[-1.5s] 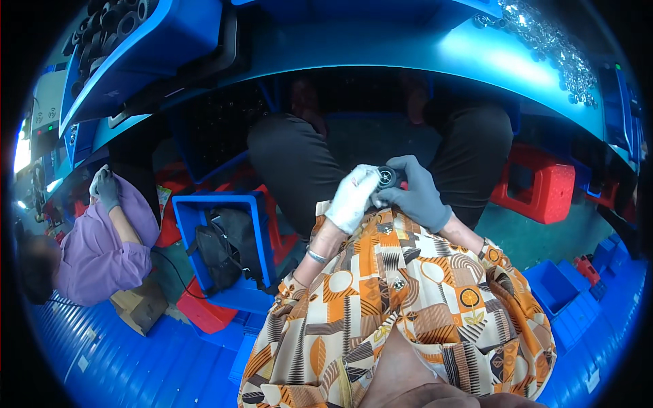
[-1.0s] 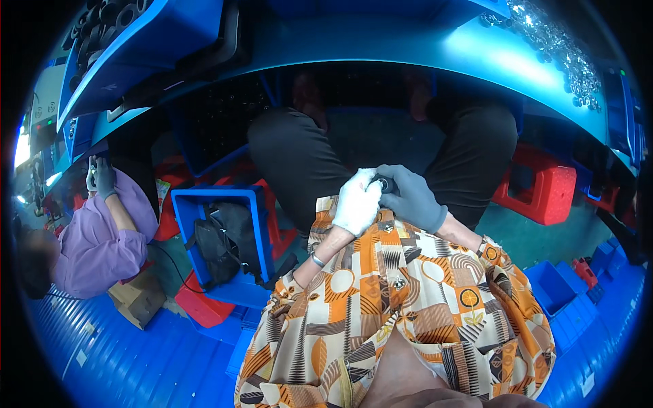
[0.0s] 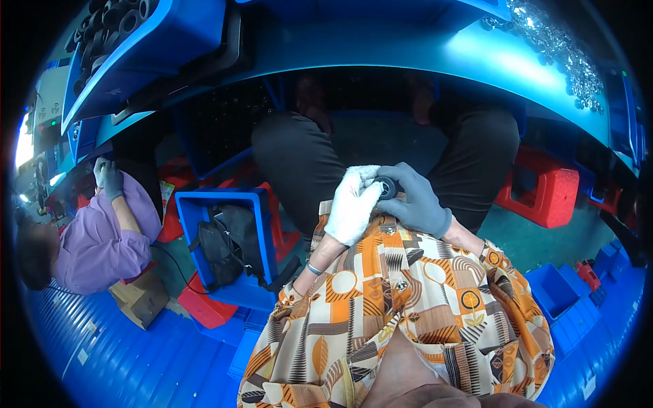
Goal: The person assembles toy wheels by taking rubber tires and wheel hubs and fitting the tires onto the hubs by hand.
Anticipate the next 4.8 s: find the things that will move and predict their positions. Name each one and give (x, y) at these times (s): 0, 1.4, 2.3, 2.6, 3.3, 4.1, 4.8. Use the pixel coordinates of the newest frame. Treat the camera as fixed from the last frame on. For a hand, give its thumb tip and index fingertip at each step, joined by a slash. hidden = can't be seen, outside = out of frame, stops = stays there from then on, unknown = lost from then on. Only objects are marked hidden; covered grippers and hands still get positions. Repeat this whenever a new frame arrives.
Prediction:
left hand: (380, 188)/(380, 172) (393, 199)/(384, 161) (384, 185)/(376, 161) (384, 184)/(379, 164) (423, 152)/(429, 142) (371, 77)/(348, 58) (389, 58)/(373, 40)
right hand: (379, 206)/(379, 177) (406, 164)/(382, 182) (416, 134)/(426, 106) (428, 148)/(435, 123) (552, 13)/(559, 8) unknown

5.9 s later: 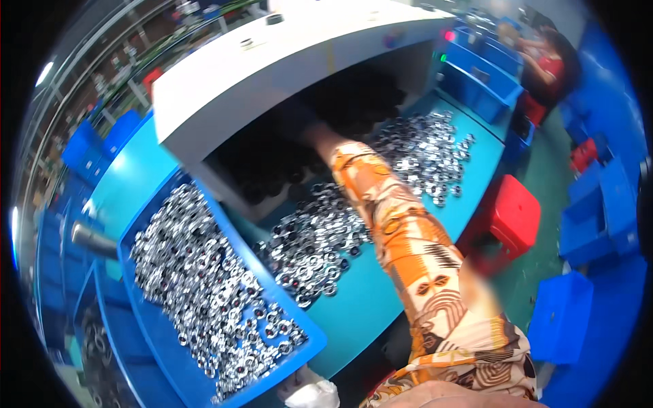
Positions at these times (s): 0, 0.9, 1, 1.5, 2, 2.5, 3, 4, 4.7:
black rubber tire: hidden hidden hidden hidden outside outside outside outside (359, 398)
black rubber tire: hidden hidden hidden hidden hidden hidden hidden outside (360, 406)
left hand: (302, 357)/(290, 351) (315, 364)/(310, 359) (315, 365)/(310, 360) (337, 380)/(353, 347) (352, 398)/(377, 388) outside/(379, 395) (346, 406)/(371, 397) (368, 407)/(371, 401) (343, 388)/(364, 386)
right hand: (276, 123)/(267, 101) (346, 109)/(339, 102) (352, 105)/(345, 97) (375, 338)/(366, 342) outside outside (385, 406)/(373, 405) outside (292, 188)/(282, 184)

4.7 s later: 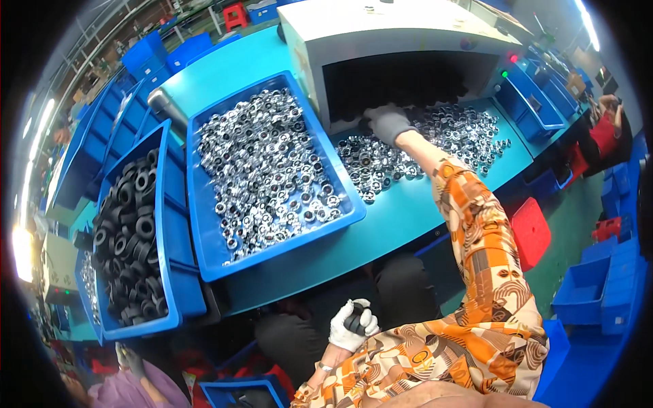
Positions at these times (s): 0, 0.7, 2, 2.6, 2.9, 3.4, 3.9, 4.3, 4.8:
black rubber tire: (356, 317) (353, 313) (391, 341) (416, 361) (416, 363) (423, 356) (406, 360) (394, 368) (394, 368)
black rubber tire: (353, 326) (350, 323) (386, 354) (405, 379) (404, 383) (400, 377) (393, 380) hidden hidden
left hand: (347, 302)/(366, 306) (344, 300)/(363, 303) (385, 334)/(400, 334) (413, 362)/(416, 356) (413, 365)/(416, 362) (402, 363)/(413, 357) (404, 367)/(403, 361) (393, 374)/(391, 372) (389, 374)/(388, 372)
right hand: (373, 122)/(366, 118) (395, 78)/(399, 74) (424, 318)/(418, 299) (414, 371)/(414, 356) (414, 372)/(415, 357) (424, 358)/(420, 347) (407, 363)/(403, 355) (398, 372)/(391, 363) (400, 372)/(396, 364)

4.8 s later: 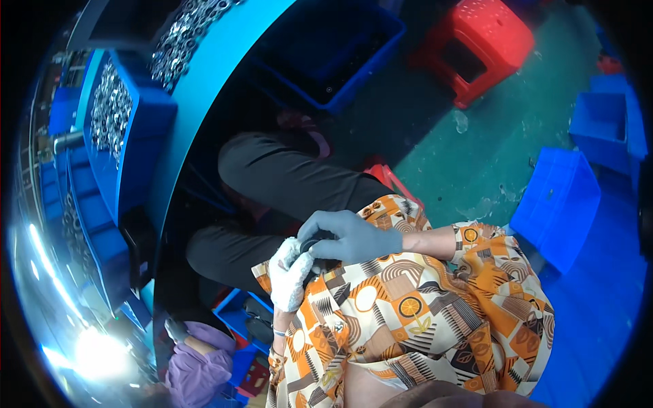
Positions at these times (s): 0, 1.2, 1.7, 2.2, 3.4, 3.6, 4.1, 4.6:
black rubber tire: (310, 246) (301, 241) (303, 242) (296, 241) (290, 237) (288, 235) (297, 233) (295, 229)
black rubber tire: hidden (315, 261) (305, 268) (302, 269) (305, 265) hidden hidden hidden
left hand: (310, 255)/(311, 251) (302, 251)/(304, 247) (298, 246)/(306, 244) (292, 247)/(303, 240) (288, 242)/(293, 239) (292, 239)/(296, 239) (298, 232)/(305, 229) (298, 230)/(304, 223)
right hand: (312, 251)/(304, 240) (307, 248)/(296, 235) (280, 27)/(277, 18) outside (287, 222)/(287, 230) (294, 225)/(295, 226) (296, 225)/(294, 227) (296, 238)/(289, 231)

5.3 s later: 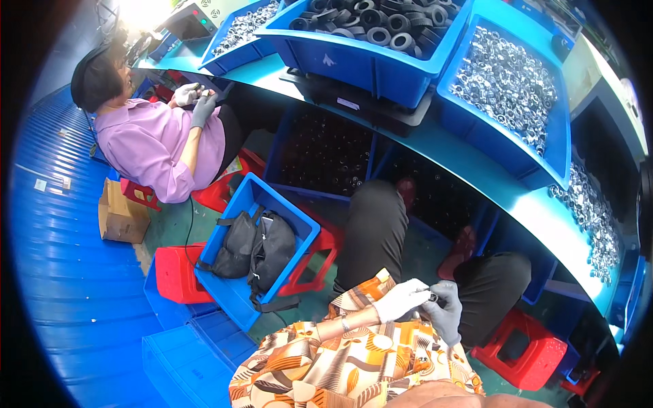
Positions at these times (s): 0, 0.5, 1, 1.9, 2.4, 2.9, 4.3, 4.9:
black rubber tire: (433, 297) (427, 296) (418, 292) (423, 284) (420, 286) (421, 288) (417, 297) (420, 301)
chrome wheel hub: (434, 297) (428, 295) hidden hidden hidden hidden (417, 299) (420, 301)
left hand: (427, 298)/(430, 293) (423, 301)/(425, 291) (419, 298)/(419, 287) (425, 289)/(423, 280) (419, 289)/(416, 282) (421, 293)/(419, 287) (414, 302)/(413, 295) (416, 295)/(419, 296)
right hand: (425, 305)/(432, 294) (430, 302)/(430, 291) (424, 296)/(422, 290) (432, 283)/(428, 284) (422, 283)/(424, 288) (426, 289)/(424, 288) (420, 302)/(420, 292) (415, 312)/(423, 291)

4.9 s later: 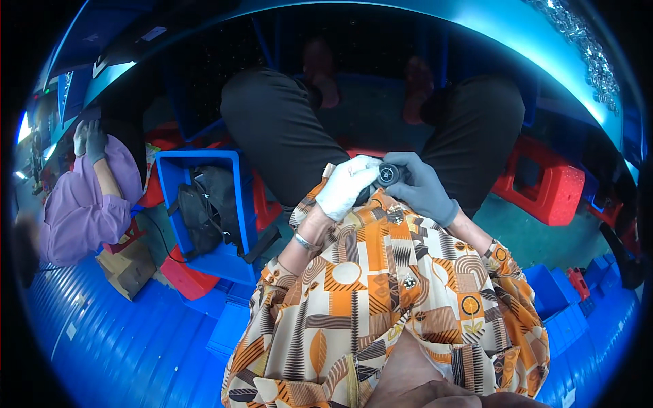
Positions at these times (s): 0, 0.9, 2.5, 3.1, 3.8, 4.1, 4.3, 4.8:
black rubber tire: (387, 174) (386, 182) (385, 179) (397, 157) (396, 166) (417, 83) hidden hidden
black rubber tire: (362, 196) hidden (363, 206) (359, 190) (361, 194) (370, 184) (378, 183) (390, 173)
chrome wheel hub: (387, 174) hidden (385, 179) (397, 156) (396, 168) (417, 83) hidden hidden
left hand: (378, 171)/(384, 168) (382, 185)/(378, 176) (378, 178)/(384, 182) (368, 157)/(379, 155) (370, 161)/(381, 165) (370, 172)/(381, 160) (387, 173)/(388, 155) (393, 177)/(402, 159)
right hand: (388, 191)/(386, 161) (389, 185)/(383, 174) (378, 200)/(382, 165) (411, 141)/(383, 164) (406, 170)/(399, 163) (410, 112)/(435, 70) (418, 104)/(428, 71) (509, 89)/(509, 78)

